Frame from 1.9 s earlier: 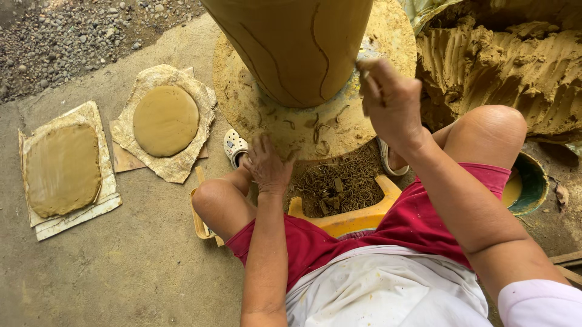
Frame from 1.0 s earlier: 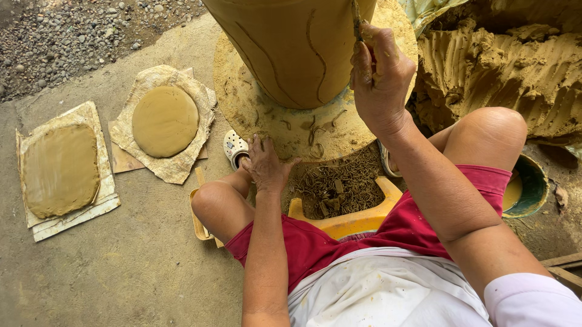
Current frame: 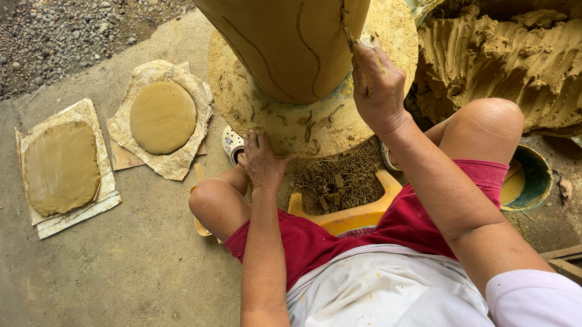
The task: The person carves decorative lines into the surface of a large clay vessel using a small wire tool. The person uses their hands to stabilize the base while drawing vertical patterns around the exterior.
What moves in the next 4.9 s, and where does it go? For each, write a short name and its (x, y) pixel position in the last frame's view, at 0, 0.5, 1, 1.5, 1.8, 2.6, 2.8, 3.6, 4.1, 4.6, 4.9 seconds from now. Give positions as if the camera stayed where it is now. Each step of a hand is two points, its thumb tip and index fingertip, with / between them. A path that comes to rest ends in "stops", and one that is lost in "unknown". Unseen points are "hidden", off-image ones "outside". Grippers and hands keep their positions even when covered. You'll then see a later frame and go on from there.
small wire carving tool: (351, 43) (354, 46) (356, 55) (354, 71) (348, 84) (346, 90) (345, 89) (343, 95) (313, 140) (352, 88) (370, 25)
left hand: (295, 158)/(263, 134) (295, 157)/(263, 133) (294, 156)/(262, 132) (294, 156)/(263, 132) (295, 157)/(263, 134) (295, 156)/(263, 134) (294, 157)/(262, 134) (288, 157)/(256, 134) (304, 149)/(297, 134) (286, 148)/(259, 140) (300, 161)/(262, 140)
right hand: (356, 59)/(353, 49) (362, 63)/(359, 51) (360, 72)/(357, 59) (355, 82)/(354, 71) (350, 94)/(348, 83) (349, 102)/(347, 91) (350, 103)/(347, 92) (351, 106)/(346, 98) (324, 146)/(317, 141) (359, 101)/(350, 90) (373, 39)/(371, 34)

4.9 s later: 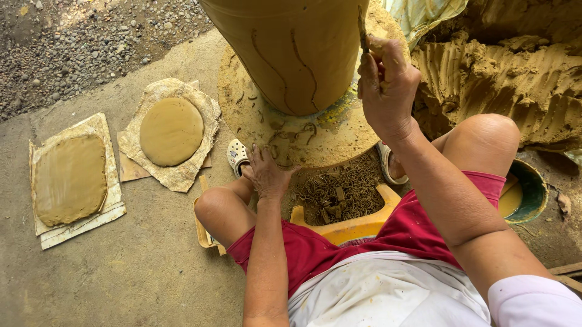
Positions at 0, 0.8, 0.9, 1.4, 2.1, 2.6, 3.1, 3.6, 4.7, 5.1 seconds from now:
small wire carving tool: (364, 38) (357, 35) (357, 35) (356, 38) (350, 50) (345, 63) (347, 78) (348, 91) (341, 114) (336, 121)
right hand: (367, 51)/(364, 46) (357, 46)/(358, 40) (357, 47)/(358, 40) (357, 48)/(356, 40) (351, 56)/(351, 52) (349, 76)/(347, 64) (350, 91)/(349, 76) (350, 99)/(347, 88) (346, 125)/(339, 112) (347, 128)/(337, 126)

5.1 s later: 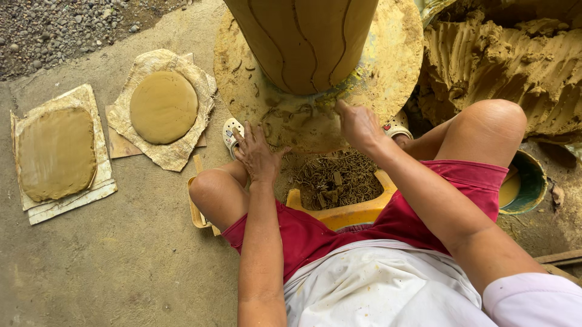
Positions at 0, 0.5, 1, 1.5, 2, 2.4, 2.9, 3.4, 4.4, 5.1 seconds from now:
small wire carving tool: (338, 103) (352, 78) (383, 10) (384, 10) (377, 19) (366, 38) (361, 50) (362, 63) (356, 88) (355, 90)
left hand: (292, 147)/(260, 120) (303, 146)/(276, 125) (303, 155)/(269, 129) (301, 154)/(270, 130) (300, 154)/(269, 129) (301, 154)/(268, 128) (299, 154)/(268, 128) (299, 154)/(268, 126) (312, 153)/(277, 130) (317, 153)/(280, 130)
right hand: (349, 111)/(339, 109) (357, 87)/(346, 83) (381, 23)/(381, 15) (382, 24)/(380, 13) (377, 31)/(373, 24) (367, 52)/(366, 42) (362, 67)/(363, 50) (364, 76)/(364, 61) (356, 91)/(354, 86) (355, 97)/(353, 96)

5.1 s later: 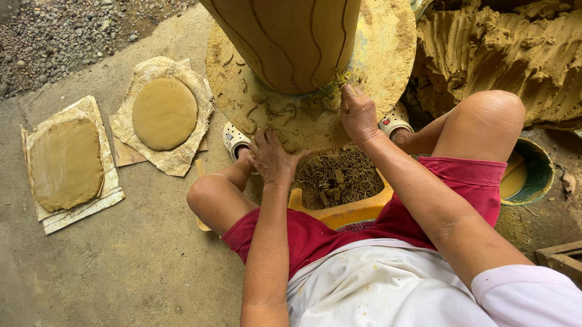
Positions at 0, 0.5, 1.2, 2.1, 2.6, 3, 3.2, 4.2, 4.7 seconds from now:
large clay vessel: (287, 42) (287, 42) (287, 42) (281, 51) stops
small wire carving tool: (345, 88) (329, 93) (306, 102) (334, 137) (360, 32) (348, 59) stops
left hand: (310, 153)/(272, 132) (308, 153)/(271, 132) (284, 146)/(269, 139) (293, 140)/(280, 137) (303, 151)/(272, 127) stops
right hand: (345, 95)/(344, 95) (348, 95)/(338, 91) (338, 96)/(336, 91) (366, 123)/(356, 115) (367, 58)/(360, 49) (346, 56)/(348, 57) (349, 59)/(350, 55) (343, 98)/(329, 75) (362, 82)/(352, 68)

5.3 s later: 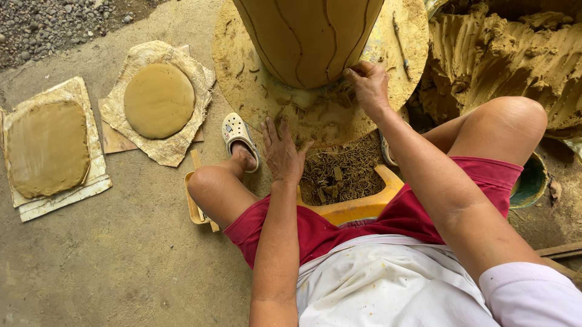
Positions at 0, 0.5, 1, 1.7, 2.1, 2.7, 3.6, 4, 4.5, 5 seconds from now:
large clay vessel: (307, 39) (307, 39) (307, 39) (307, 39) (307, 39) (307, 39) (308, 25) (314, 28) (314, 28) (313, 38)
small wire carving tool: (401, 45) (401, 45) (401, 45) (401, 45) (401, 45) (401, 45) (400, 38) (357, 161) (306, 211) (300, 201)
clump of clay shavings: (336, 98) (336, 98) (340, 102) (338, 138) (347, 134) hidden hidden hidden hidden hidden
left hand: (313, 143)/(283, 120) (315, 142)/(283, 119) (354, 127)/(335, 108) (329, 152)/(329, 148) (344, 146)/(335, 148) (269, 99)/(247, 88) (303, 145)/(285, 127) (304, 139)/(297, 143) (313, 148)/(316, 143) (299, 141)/(277, 124)
right hand: (346, 70)/(345, 70) (367, 79)/(353, 74) (366, 98)/(351, 89) (356, 130)/(350, 133) (361, 117)/(355, 116) (350, 116)/(352, 99) (418, 63)/(416, 55) (375, 152)/(370, 144) (357, 181)/(355, 162) (358, 158)/(348, 149)

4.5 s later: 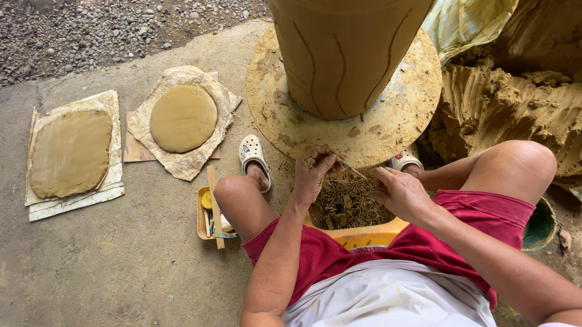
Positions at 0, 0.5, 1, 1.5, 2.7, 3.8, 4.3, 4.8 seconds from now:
large clay vessel: (344, 55) (345, 59) (342, 43) (317, 71) stops
small wire carving tool: (356, 173) (360, 157) (409, 155) (379, 141) (361, 127) (332, 158) (353, 115) (344, 111)
left hand: (333, 156)/(336, 152) (317, 152)/(298, 135) (326, 164)/(299, 141) (330, 162)/(299, 136) (335, 160)/(305, 134) (333, 150)/(328, 157) (329, 163)/(306, 133) (331, 163)/(306, 133)
right hand: (371, 192)/(370, 174) (376, 167)/(367, 158) (391, 149)/(376, 142) (357, 127)/(353, 123) (350, 113)/(352, 115) (351, 166)/(342, 159) (358, 124)/(355, 113) (351, 120)/(350, 116)

